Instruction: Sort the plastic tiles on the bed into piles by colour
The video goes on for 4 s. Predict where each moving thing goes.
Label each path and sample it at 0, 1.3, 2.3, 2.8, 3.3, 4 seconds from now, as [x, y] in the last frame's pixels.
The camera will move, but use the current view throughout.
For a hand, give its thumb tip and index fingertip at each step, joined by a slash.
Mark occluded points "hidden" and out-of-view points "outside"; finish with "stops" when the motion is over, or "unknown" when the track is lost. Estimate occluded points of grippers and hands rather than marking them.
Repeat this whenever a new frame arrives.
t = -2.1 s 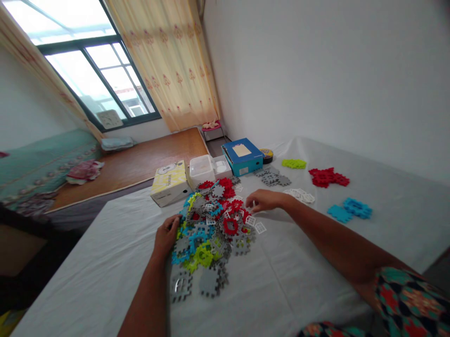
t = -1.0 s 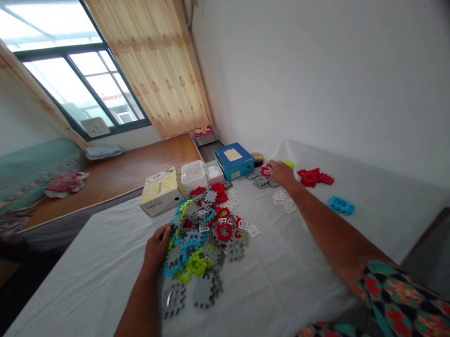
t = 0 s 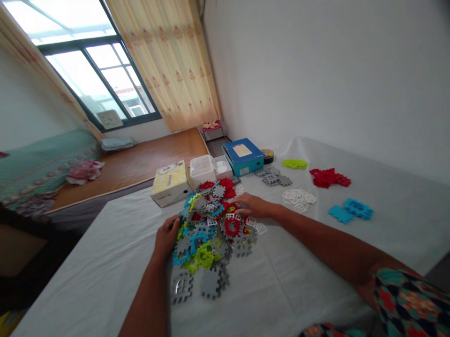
red plastic tile: [231, 208] [329, 173] hidden hidden hidden hidden
red ring tile: [232, 227] [232, 227] [240, 215] [264, 188] [293, 182] [333, 173]
right hand: [237, 215]/[230, 204] [321, 160]/[325, 153] [242, 221]/[236, 218] [268, 186]/[266, 185] unknown

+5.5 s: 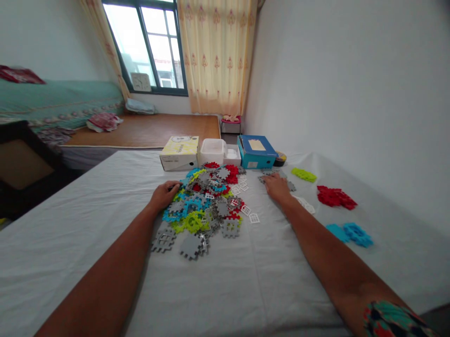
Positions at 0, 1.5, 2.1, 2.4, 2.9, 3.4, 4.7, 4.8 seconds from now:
grey lattice tile: hidden [219, 208] [219, 208] [219, 208] [243, 182] [263, 181] [257, 177] [256, 174]
right hand: [267, 182]/[262, 179] [264, 175]/[263, 170] [258, 185]/[255, 181] [221, 222]/[213, 203] [236, 191]/[236, 179] [266, 188]/[264, 179] [257, 178]/[258, 177] [255, 182]/[254, 184]

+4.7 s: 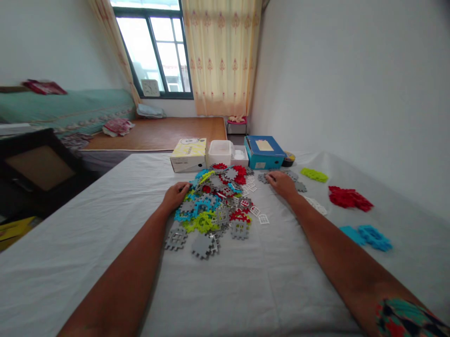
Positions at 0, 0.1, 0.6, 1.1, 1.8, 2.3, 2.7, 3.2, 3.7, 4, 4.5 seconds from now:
grey plastic tile: hidden hidden hidden hidden [249, 180] [252, 179] [270, 173] [270, 175] hidden hidden hidden
grey square frame tile: hidden hidden hidden hidden hidden [250, 186] [250, 186] [251, 185] [268, 183] stops
right hand: [266, 178]/[266, 178] [264, 183]/[262, 184] [257, 177]/[252, 173] [245, 184]/[240, 179] [244, 185]/[245, 176] [252, 183]/[251, 177] [275, 172]/[275, 169] [250, 190]/[249, 182] [267, 190]/[263, 180] [272, 187]/[265, 183] [238, 186]/[236, 177]

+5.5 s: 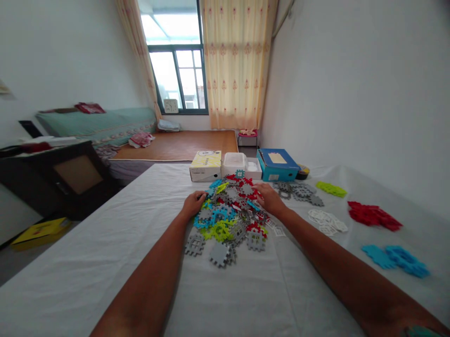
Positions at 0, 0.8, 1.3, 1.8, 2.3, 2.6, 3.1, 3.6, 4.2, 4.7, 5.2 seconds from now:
red plastic tile: [255, 194] [262, 198] [287, 189] [287, 193] [288, 194] [299, 189] [398, 229] [388, 226] stops
right hand: [259, 197]/[250, 189] [262, 202]/[260, 195] [290, 184]/[287, 185] [284, 193]/[285, 190] [285, 199]/[285, 191] [298, 195]/[294, 184] [397, 236]/[389, 227] [377, 225]/[380, 221] [255, 213]/[252, 202] [256, 208]/[253, 208] [282, 195]/[286, 197]

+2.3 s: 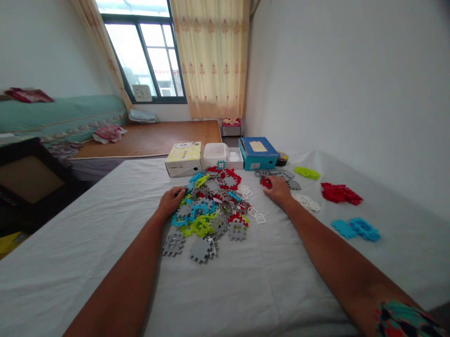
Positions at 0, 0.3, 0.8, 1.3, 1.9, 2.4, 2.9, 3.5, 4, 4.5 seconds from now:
red plastic tile: [266, 183] [277, 177] [358, 204] [350, 203] stops
blue ring tile: [235, 197] [235, 197] [235, 197] [235, 197] [235, 197] [234, 196] [234, 197] [234, 197] [236, 191] [321, 197]
right hand: [265, 187]/[265, 179] [276, 182]/[272, 172] [357, 210]/[351, 203] [342, 202]/[344, 198] [235, 205]/[233, 194] [236, 199]/[233, 199] [262, 184]/[266, 185] [241, 198]/[239, 192] [239, 191]/[236, 189] [324, 192]/[322, 191]

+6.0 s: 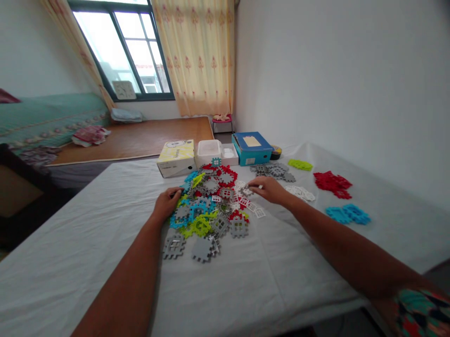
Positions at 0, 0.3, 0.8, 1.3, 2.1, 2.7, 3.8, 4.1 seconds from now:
grey window tile: [247, 190] [263, 175] [263, 176] hidden hidden hidden hidden hidden
grey plastic tile: hidden [232, 194] [234, 194] [257, 174] [275, 171] [275, 171] hidden hidden
red plastic tile: hidden hidden hidden [227, 195] [227, 195] [226, 196] [321, 192] [345, 191]
right hand: [251, 188]/[247, 187] [267, 171]/[267, 170] [236, 200]/[232, 191] [260, 173]/[259, 169] [279, 170]/[278, 167] [231, 206]/[224, 197] unknown

